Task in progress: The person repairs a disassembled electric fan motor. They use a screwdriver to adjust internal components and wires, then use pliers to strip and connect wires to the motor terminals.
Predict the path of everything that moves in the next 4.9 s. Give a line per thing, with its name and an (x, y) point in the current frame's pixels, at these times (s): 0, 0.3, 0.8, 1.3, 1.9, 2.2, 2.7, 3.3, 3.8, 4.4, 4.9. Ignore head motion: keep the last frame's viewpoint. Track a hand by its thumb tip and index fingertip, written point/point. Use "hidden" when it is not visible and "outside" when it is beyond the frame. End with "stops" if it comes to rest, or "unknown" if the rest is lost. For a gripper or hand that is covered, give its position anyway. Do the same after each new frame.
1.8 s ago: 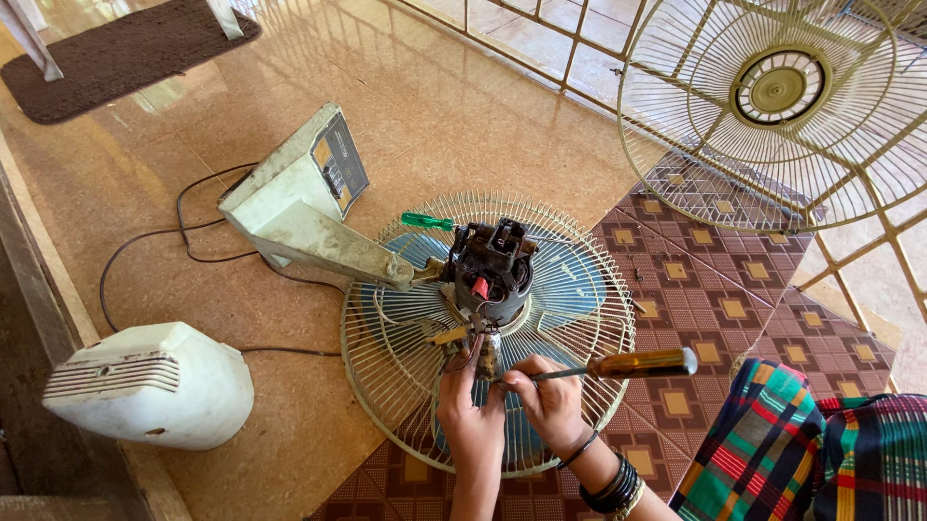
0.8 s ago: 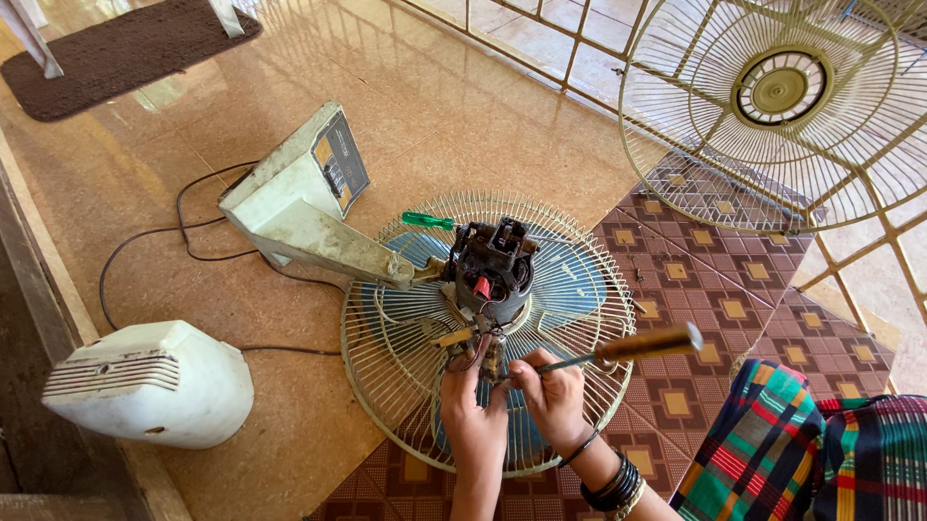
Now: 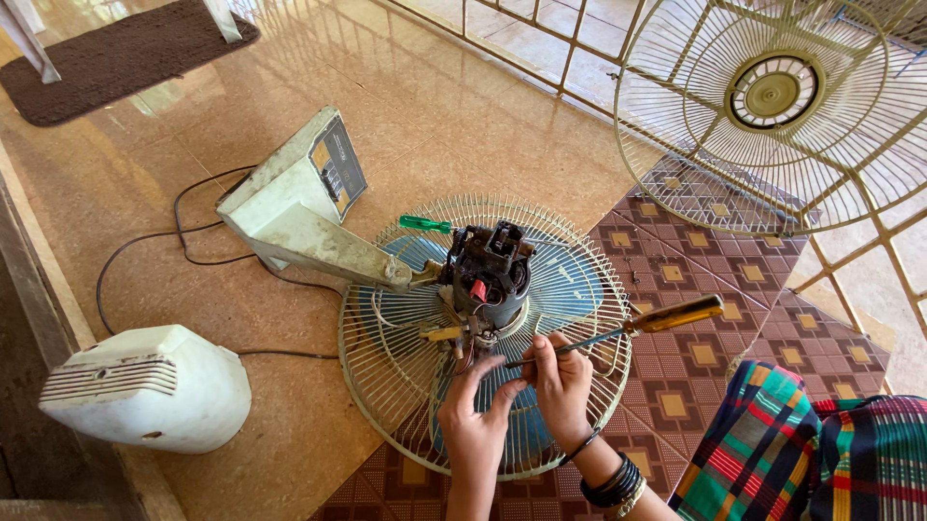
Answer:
amber-handled screwdriver: (614, 333) (611, 331) (615, 329) (606, 315) (600, 314) (598, 315) (598, 313) (597, 312) (588, 307) (544, 316) (544, 318)
small cylindrical capacitor with wires: (485, 352) (486, 354) (499, 370) stops
left hand: (521, 380)/(499, 357) (504, 375)/(498, 364) (477, 373)/(491, 367) (475, 386)/(466, 382) (488, 384)/(487, 386) (502, 388)/(497, 374) (404, 404)/(394, 392) (466, 401)/(469, 394) (461, 405)/(468, 397) (483, 409)/(469, 387) (538, 414)/(510, 372)
right hand: (539, 338)/(529, 359) (535, 341)/(524, 362) (550, 335)/(533, 354) (557, 327)/(542, 354) (555, 329)/(540, 360) (555, 329)/(540, 359) (551, 326)/(538, 356) (552, 324)/(538, 354) (543, 323)/(533, 359) (527, 332)/(543, 377) (528, 372)/(534, 363)

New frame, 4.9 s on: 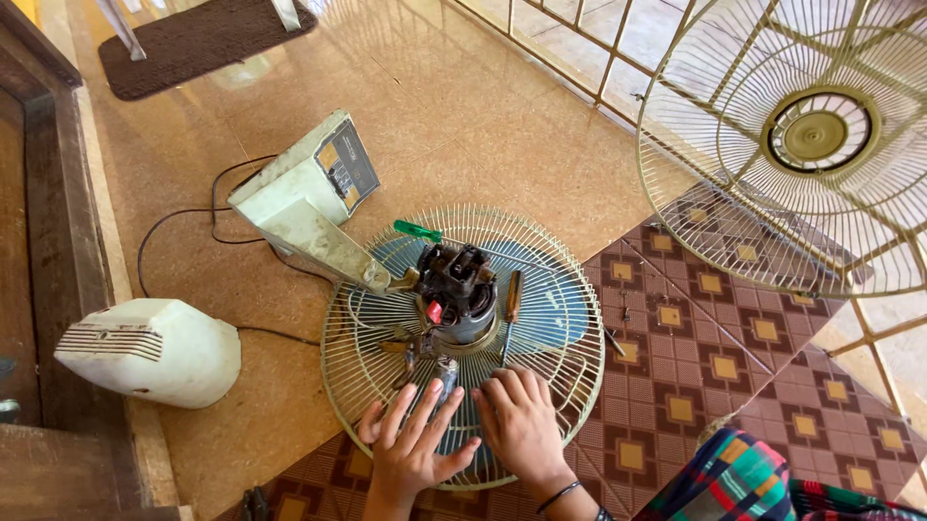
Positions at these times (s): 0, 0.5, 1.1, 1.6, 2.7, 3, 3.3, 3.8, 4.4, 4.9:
small cylindrical capacitor with wires: (445, 376) (445, 376) (445, 376) (445, 376) (445, 376) (445, 376) (445, 376) (435, 377) (427, 375) (425, 380)
left hand: (474, 437)/(454, 394) (594, 423)/(554, 370) (492, 346)/(455, 305) (480, 409)/(463, 450) (415, 396)/(409, 394) (414, 393)/(391, 392) (392, 376)/(375, 374) (396, 375)/(382, 372) (393, 390)/(387, 386) (398, 391)/(392, 390)
right hand: (477, 396)/(486, 388) (553, 361)/(533, 313) (508, 395)/(530, 408) (507, 361)/(494, 354) (507, 358)/(498, 340) (509, 361)/(503, 340) (509, 364)/(504, 339) (504, 363)/(502, 338) (474, 366)/(471, 357) (440, 372)/(438, 362)

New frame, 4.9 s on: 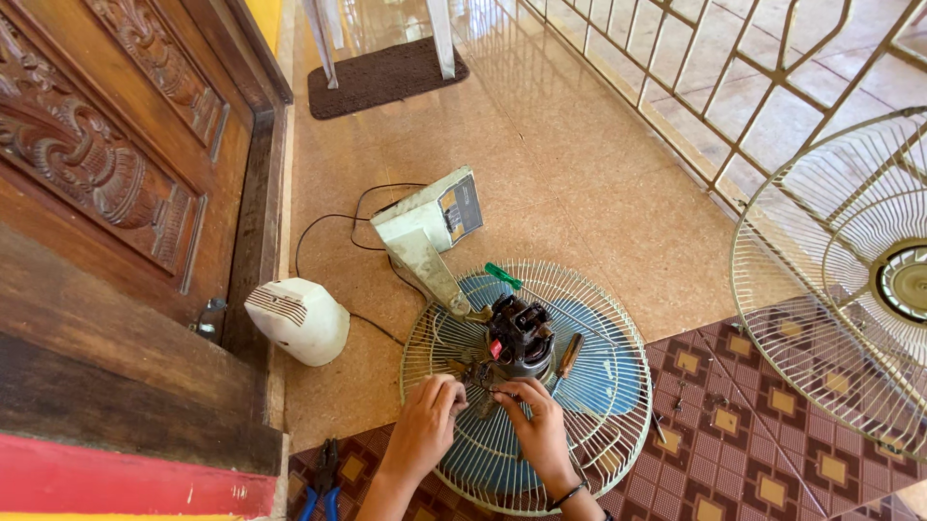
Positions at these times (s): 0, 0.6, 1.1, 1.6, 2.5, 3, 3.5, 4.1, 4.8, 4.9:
left hand: (461, 401)/(457, 398) (473, 388)/(469, 384) (466, 375)/(461, 373) (471, 388)/(470, 384) (483, 392)/(478, 388) (487, 399)/(483, 393) (487, 398)/(481, 394) (498, 406)/(481, 395) (472, 404)/(459, 393) (473, 405)/(465, 395)
right hand: (499, 397)/(500, 388) (496, 391)/(495, 381) (477, 387)/(480, 380) (481, 396)/(482, 392) (499, 409)/(500, 398) (501, 404)/(503, 392) (498, 397)/(499, 390) (496, 409)/(492, 391) (513, 406)/(508, 402) (508, 410)/(504, 405)

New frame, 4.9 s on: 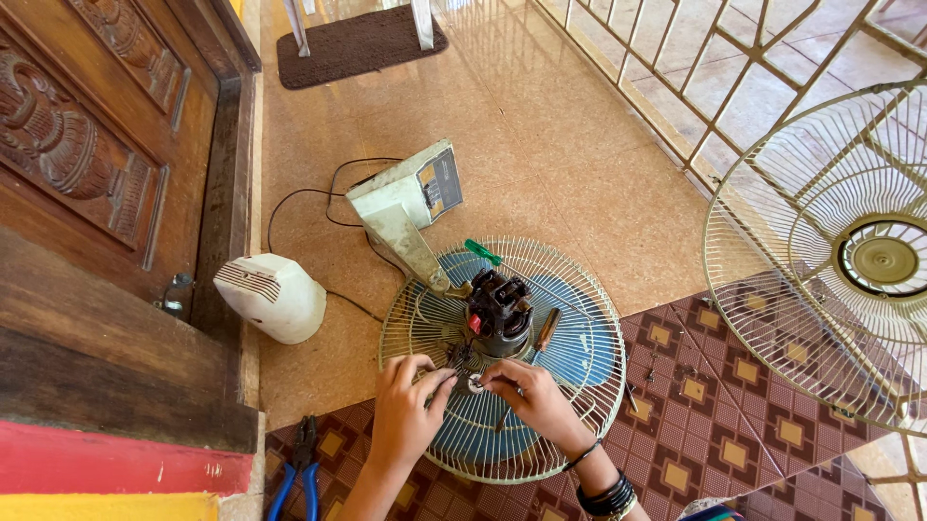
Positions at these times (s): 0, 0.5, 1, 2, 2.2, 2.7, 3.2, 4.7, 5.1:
small cylindrical capacitor with wires: (477, 382) (469, 381) (468, 383) (463, 362) (468, 353) (471, 355) (476, 359) stops
left hand: (453, 382)/(446, 373) (463, 374)/(458, 367) (462, 377)/(455, 372) (453, 352)/(447, 343) (462, 343)/(455, 336) (465, 349)/(459, 340) (478, 366)/(460, 335) (479, 342)/(454, 312) (473, 328)/(463, 321)
right hand: (488, 386)/(485, 381) (476, 374)/(475, 368) (474, 376)/(473, 367) (474, 345)/(475, 336) (477, 341)/(476, 333) (477, 341)/(477, 336) (485, 348)/(486, 348) (547, 368)/(544, 372) (557, 375)/(556, 366)

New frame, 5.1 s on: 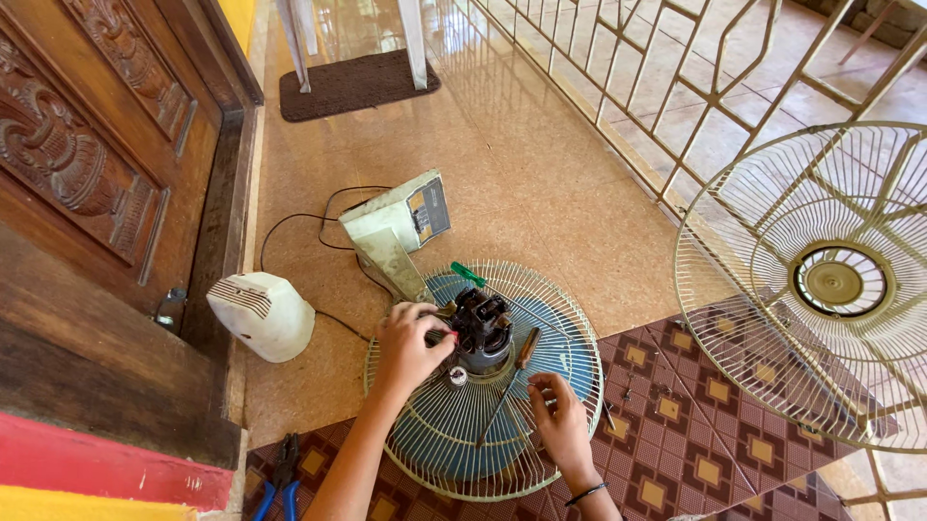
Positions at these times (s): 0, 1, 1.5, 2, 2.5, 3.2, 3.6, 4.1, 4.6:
small red plastic piece: (453, 337) hidden hidden hidden (639, 354) stops
black tape roll: hidden hidden hidden outside outside outside (293, 487) (338, 433) (384, 377)
left hand: (454, 339)/(444, 332) (609, 364)/(619, 343) (657, 340)/(647, 316) (638, 411)/(627, 352) (398, 371)/(423, 308) (331, 417)/(300, 445) (261, 453)/(251, 437) (278, 501)/(255, 512) (393, 387)/(387, 381)
right hand: (532, 388)/(531, 381) (638, 344)/(635, 342) (678, 339)/(650, 326) (668, 336)/(635, 311) (449, 391)/(452, 337) (445, 418)/(459, 444) (388, 408)/(384, 385) (388, 411)/(385, 390) (413, 403)/(408, 395)

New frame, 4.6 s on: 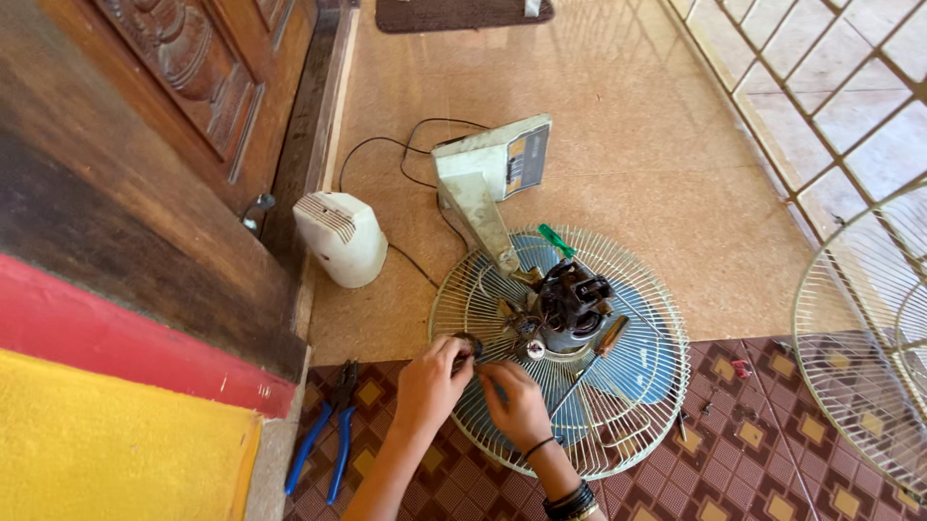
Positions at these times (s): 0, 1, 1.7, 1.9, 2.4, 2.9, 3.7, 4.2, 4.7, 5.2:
blue-handled pliers: (335, 412) (308, 424) (391, 414) (465, 408) (583, 440) (594, 408) (583, 405) (582, 384) stops
black tape roll: (465, 347) (487, 356) (487, 356) (487, 356) (487, 356) hidden hidden hidden hidden hidden
left hand: (470, 358)/(463, 350) (377, 400)/(340, 354) (419, 422)/(388, 369) (505, 425)/(451, 350) (504, 400)/(491, 340) (528, 365)/(507, 347) (529, 360)/(516, 348) stops
right hand: (487, 378)/(482, 368) (528, 396)/(515, 394) (509, 422)/(505, 412) (490, 472)/(491, 429) (566, 477)/(556, 426) (588, 447)/(600, 447) (582, 438)/(591, 429) (583, 413)/(594, 406) (590, 414)/(599, 396) (587, 411)/(598, 392)

